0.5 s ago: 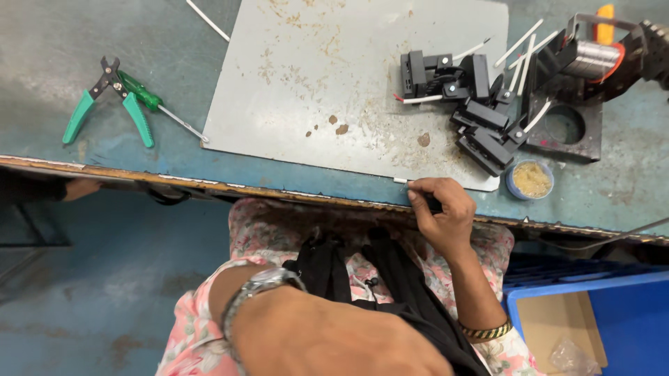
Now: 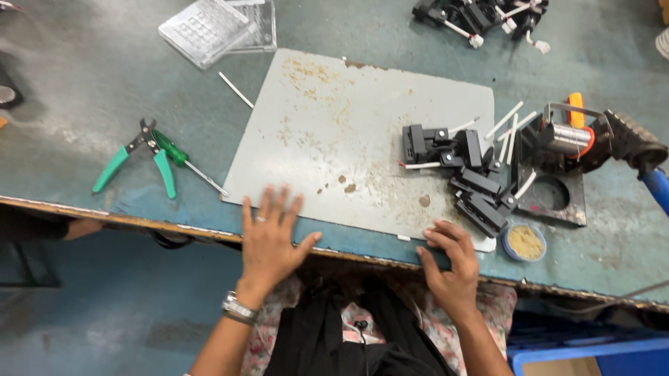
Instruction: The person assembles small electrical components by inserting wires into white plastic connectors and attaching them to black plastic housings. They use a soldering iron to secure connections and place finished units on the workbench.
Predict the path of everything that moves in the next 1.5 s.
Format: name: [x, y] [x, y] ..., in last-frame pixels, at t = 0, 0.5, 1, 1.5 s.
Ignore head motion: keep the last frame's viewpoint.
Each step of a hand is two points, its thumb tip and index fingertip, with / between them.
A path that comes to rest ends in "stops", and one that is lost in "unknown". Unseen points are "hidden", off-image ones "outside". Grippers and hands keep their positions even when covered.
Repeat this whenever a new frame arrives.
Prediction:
left hand: [323, 231]/[302, 187] [325, 242]/[308, 199] [316, 252]/[358, 241] [340, 259]/[371, 236]
right hand: [422, 249]/[429, 236] [420, 254]/[434, 234] [402, 258]/[424, 227] [427, 254]/[433, 224]

